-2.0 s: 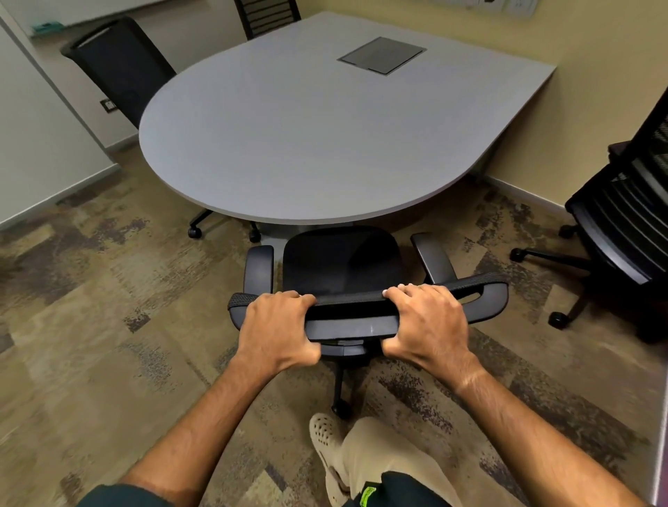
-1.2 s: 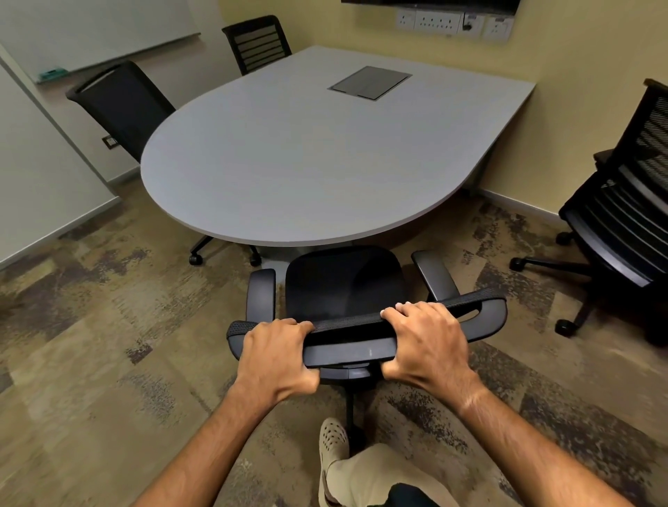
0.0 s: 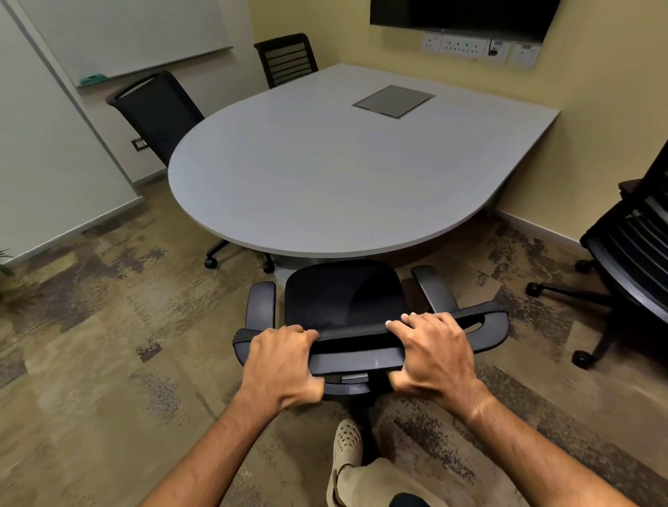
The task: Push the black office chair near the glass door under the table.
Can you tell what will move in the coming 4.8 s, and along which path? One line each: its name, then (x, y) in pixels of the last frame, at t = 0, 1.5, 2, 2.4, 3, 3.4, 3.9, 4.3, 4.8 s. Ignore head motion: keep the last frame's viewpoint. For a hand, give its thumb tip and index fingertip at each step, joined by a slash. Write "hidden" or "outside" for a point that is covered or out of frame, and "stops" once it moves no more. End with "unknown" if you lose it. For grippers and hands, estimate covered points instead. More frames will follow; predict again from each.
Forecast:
black office chair with smooth top bar: (353, 340) (340, 289) (347, 289) (355, 297) (364, 315) (364, 316) (364, 319) (362, 320) (369, 322)
left hand: (315, 379)/(312, 354) (311, 290)/(306, 270) (319, 294)/(312, 276) (327, 308)/(317, 294) (337, 335)/(326, 315) (336, 337)/(326, 321) (338, 342)/(327, 323) stops
right hand: (395, 374)/(400, 343) (370, 283)/(373, 267) (380, 281)/(379, 263) (390, 295)/(394, 286) (403, 328)/(406, 311) (404, 330)/(408, 311) (407, 338)/(409, 318) (405, 338)/(410, 319) (408, 344)/(414, 323)

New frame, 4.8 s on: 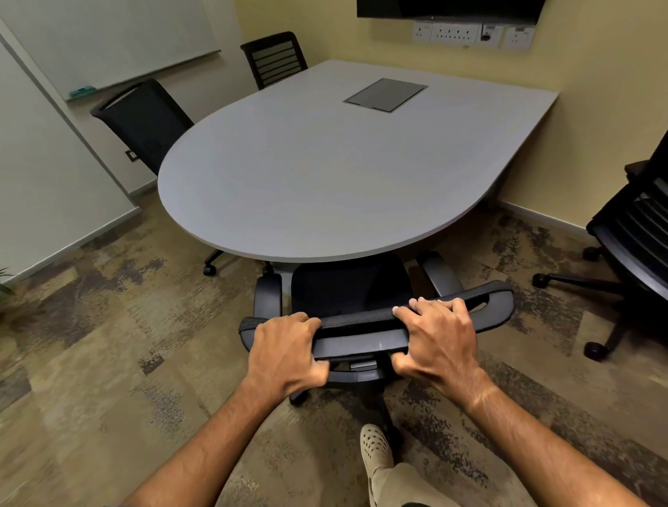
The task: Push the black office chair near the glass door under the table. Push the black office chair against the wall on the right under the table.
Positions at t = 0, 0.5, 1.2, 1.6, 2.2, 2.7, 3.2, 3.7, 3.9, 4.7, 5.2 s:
black office chair with smooth top bar: (359, 335) (369, 327) (392, 316) (395, 301) (395, 282) (392, 269) (401, 257) (406, 259) (417, 254) (532, 234) (532, 234)
left hand: (325, 362)/(315, 342) (335, 360)/(325, 338) (366, 357)/(351, 326) (372, 323)/(353, 300) (370, 296)/(353, 272) (368, 273)/(353, 255) (384, 258)/(364, 245) (383, 260)/(367, 237) (420, 252)/(402, 214) (659, 165)/(648, 119) outside
right hand: (402, 357)/(409, 332) (414, 353)/(415, 324) (444, 330)/(434, 301) (439, 298)/(428, 275) (432, 272)/(426, 254) (427, 256)/(424, 240) (436, 242)/(432, 228) (434, 243)/(428, 219) (432, 245)/(428, 201) (660, 161)/outside outside

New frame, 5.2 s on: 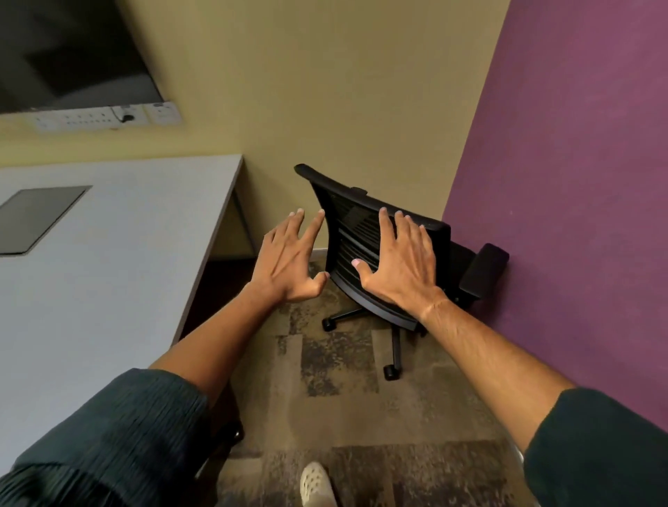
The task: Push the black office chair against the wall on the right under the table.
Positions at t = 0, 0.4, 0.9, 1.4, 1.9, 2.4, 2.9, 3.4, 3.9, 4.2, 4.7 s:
black office chair with slatted mesh back: (386, 261) (386, 261) (379, 253) (381, 257) (378, 262) (360, 262) (327, 264) (297, 261) (278, 254) (275, 246) (275, 244)
left hand: (331, 270)/(318, 209) (330, 222)/(335, 171) (327, 196)/(338, 182) (328, 202)/(329, 198) (330, 221)/(327, 214) (319, 229)/(309, 228) (297, 240)/(288, 239) (270, 243)/(264, 239) (264, 229)/(251, 230) (277, 211)/(260, 216) (293, 196)/(279, 204)
right hand: (355, 261)/(387, 207) (373, 227)/(391, 189) (386, 218)/(389, 214) (402, 224)/(400, 220) (414, 225)/(411, 219) (399, 227)/(394, 217) (369, 217)/(361, 203) (334, 207)/(325, 196) (307, 201)/(297, 190) (302, 191)/(291, 181) (305, 178)/(292, 168)

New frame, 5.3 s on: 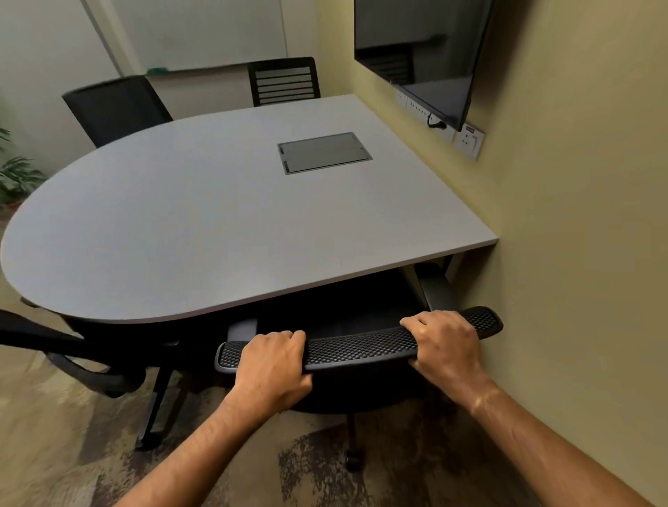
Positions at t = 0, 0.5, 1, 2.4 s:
black office chair with slatted mesh back: (353, 361) (356, 346) (358, 316) (347, 288)
left hand: (305, 368)/(297, 356) (322, 353)/(310, 346) (321, 318)/(309, 310) (303, 282)/(292, 273)
right hand: (414, 362)/(411, 334) (424, 344)/(413, 310) (415, 307)/(400, 281) (392, 264)/(382, 252)

